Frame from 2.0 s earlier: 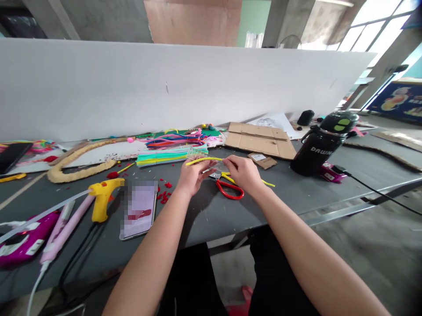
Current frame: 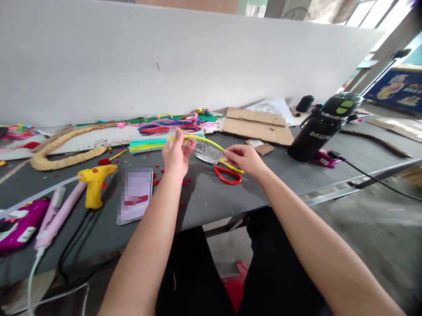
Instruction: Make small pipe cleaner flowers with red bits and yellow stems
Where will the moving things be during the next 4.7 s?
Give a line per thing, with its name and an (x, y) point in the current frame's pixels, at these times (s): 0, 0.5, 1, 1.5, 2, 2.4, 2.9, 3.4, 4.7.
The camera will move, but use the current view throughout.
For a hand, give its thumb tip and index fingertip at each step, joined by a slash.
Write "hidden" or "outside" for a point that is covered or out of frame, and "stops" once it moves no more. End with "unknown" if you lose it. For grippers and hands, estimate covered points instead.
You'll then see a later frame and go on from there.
yellow pipe cleaner: (211, 143) (205, 140) (228, 129) (233, 129) (228, 131) (225, 131) (228, 130) (230, 120) (212, 118)
clear plastic ruler: (200, 149) (199, 126) (217, 138) (222, 141) (221, 142) (220, 143) (220, 142) (209, 131) (201, 134)
left hand: (181, 128)/(183, 134) (220, 150)/(213, 151) (224, 159)/(221, 156) (230, 174)/(224, 163) (229, 174)/(223, 161) (229, 170)/(223, 160) (227, 174)/(221, 163) (224, 162)/(216, 154) (217, 156)/(211, 153)
right hand: (224, 153)/(225, 158) (216, 154)/(216, 156) (224, 144)/(228, 149) (227, 144)/(232, 147) (223, 146)/(228, 149) (221, 154)/(223, 159) (220, 153)/(224, 157) (219, 169)/(223, 167) (216, 158)/(221, 161)

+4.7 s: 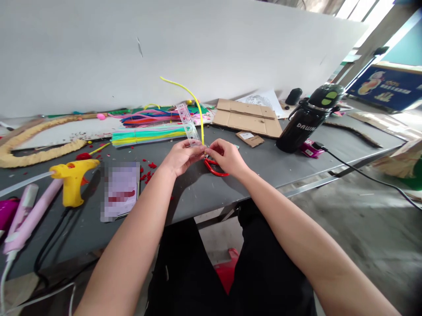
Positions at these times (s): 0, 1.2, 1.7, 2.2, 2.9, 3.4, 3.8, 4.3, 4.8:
yellow pipe cleaner: (200, 108) (223, 124) (232, 130) (228, 133) (232, 133) (230, 134) (241, 136) (248, 140) (245, 139)
clear plastic ruler: (189, 126) (215, 138) (222, 141) (219, 144) (220, 143) (220, 144) (222, 143) (222, 148) (220, 150)
left hand: (206, 148)/(200, 145) (220, 171)/(214, 164) (221, 177)/(219, 171) (220, 175)/(216, 169) (220, 176)/(216, 170) (220, 176)/(216, 170) (219, 177)/(216, 171) (216, 180)/(212, 174) (213, 181)/(209, 176)
right hand: (205, 150)/(210, 153) (217, 138)/(220, 145) (227, 131)/(227, 142) (222, 149)/(223, 150) (225, 151)/(225, 154) (227, 153)/(226, 155) (223, 150)/(226, 155) (228, 160)/(229, 161) (227, 158)/(227, 156)

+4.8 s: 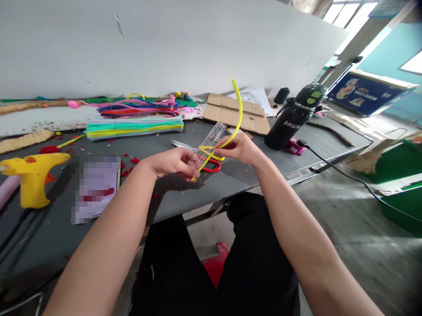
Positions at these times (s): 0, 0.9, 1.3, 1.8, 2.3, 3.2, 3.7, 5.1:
yellow pipe cleaner: (234, 134) (233, 134) (232, 136) (228, 130) (227, 128) (229, 128) (228, 128) (215, 132)
clear plastic ruler: (208, 145) (209, 144) (206, 141) (207, 141) (207, 141) (210, 142) (211, 142) (181, 133)
left hand: (201, 177)/(197, 172) (202, 176)/(197, 172) (202, 174)/(202, 171) (202, 173)/(203, 169) (203, 173)/(202, 169) (203, 175)/(198, 170) (204, 175)/(198, 170) (185, 140)/(183, 140)
right hand: (216, 153)/(216, 152) (216, 151)/(216, 150) (216, 149)/(216, 149) (216, 148)/(215, 146) (216, 146)/(221, 146) (217, 146)/(220, 145) (217, 145)/(220, 146) (203, 144)/(205, 148)

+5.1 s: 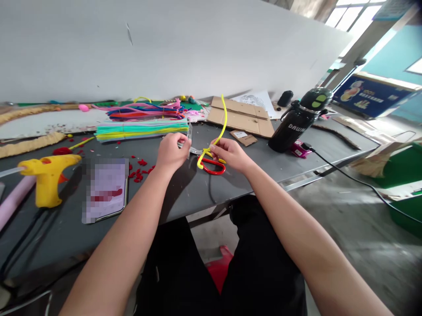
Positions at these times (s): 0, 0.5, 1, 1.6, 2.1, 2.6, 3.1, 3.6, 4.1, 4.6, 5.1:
yellow pipe cleaner: (221, 135) (217, 134) (222, 140) (220, 139) (218, 146) (204, 160) (214, 157) (216, 160) (215, 160) (197, 158) (202, 153)
left hand: (191, 142)/(189, 142) (207, 153)/(205, 156) (206, 154)/(205, 157) (207, 154)/(204, 157) (206, 153)/(203, 158) (200, 145)/(200, 147) (208, 146)/(206, 143) (209, 145)/(207, 140) (203, 138)/(200, 139) (202, 137)/(198, 136) (206, 143)/(203, 137)
right hand: (209, 147)/(211, 150) (206, 149)/(207, 151) (207, 154)/(207, 154) (209, 154)/(209, 152) (208, 155)/(206, 154) (213, 145)/(208, 148) (206, 147)/(208, 152) (205, 149)/(202, 151) (202, 152)/(199, 146) (206, 139)/(201, 149) (210, 140)/(208, 145)

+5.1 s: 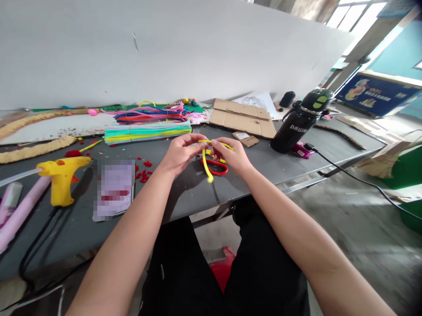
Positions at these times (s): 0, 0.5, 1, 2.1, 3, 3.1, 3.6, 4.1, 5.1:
yellow pipe cleaner: (204, 154) (211, 155) (214, 133) (202, 143) (211, 140) (212, 140) (223, 137) (223, 137) (228, 137)
left hand: (208, 145)/(206, 139) (207, 144)/(203, 139) (206, 140)/(203, 136) (199, 133)/(199, 133) (207, 140)/(204, 137) (207, 140)/(204, 140) (209, 149)/(206, 155) (214, 149)/(210, 153) (215, 152)/(210, 154)
right hand: (212, 141)/(211, 147) (213, 141)/(215, 144) (211, 143)/(212, 148) (204, 146)/(207, 151) (208, 146)/(207, 141) stops

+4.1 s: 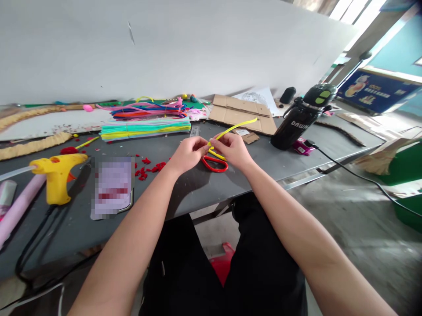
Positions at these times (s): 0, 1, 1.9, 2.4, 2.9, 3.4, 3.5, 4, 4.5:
yellow pipe cleaner: (224, 133) (229, 134) (228, 123) (226, 121) (220, 125) (222, 125) (224, 124) (227, 126) (224, 128)
left hand: (215, 146)/(210, 150) (216, 149)/(210, 151) (198, 140)/(197, 143) (195, 135)/(192, 140) (203, 140)/(202, 143) (199, 143)/(198, 150) (200, 145)/(201, 149) (202, 146)/(200, 150) (208, 142)/(206, 143)
right hand: (210, 141)/(212, 144) (210, 140)/(215, 145) (219, 124)/(220, 129) (212, 120)/(214, 126) (200, 132)/(204, 137) (205, 129)/(209, 134) (208, 127)/(212, 132) (210, 129)/(215, 133) (204, 138)/(207, 143)

